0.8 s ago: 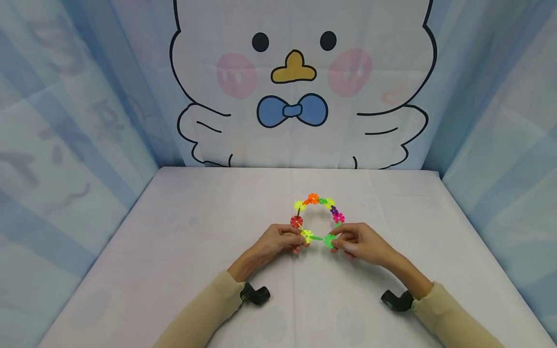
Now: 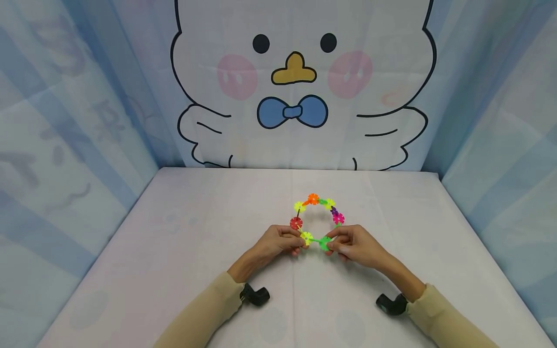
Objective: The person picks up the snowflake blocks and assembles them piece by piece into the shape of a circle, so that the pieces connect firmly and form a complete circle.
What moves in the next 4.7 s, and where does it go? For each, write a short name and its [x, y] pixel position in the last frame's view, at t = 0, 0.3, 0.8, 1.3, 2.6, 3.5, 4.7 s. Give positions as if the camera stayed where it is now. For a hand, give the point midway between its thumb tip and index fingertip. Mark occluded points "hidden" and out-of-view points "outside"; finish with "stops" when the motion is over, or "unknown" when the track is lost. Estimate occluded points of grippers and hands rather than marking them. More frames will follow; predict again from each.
multicolored snowflake block ring: [317, 219] [317, 220] [317, 217] [308, 214] stops
green snowflake block: [326, 244] [324, 245] [321, 238] [308, 235] stops
right hand: [327, 243] [325, 244] [323, 238] [311, 236] [328, 223] [325, 226] [324, 229]

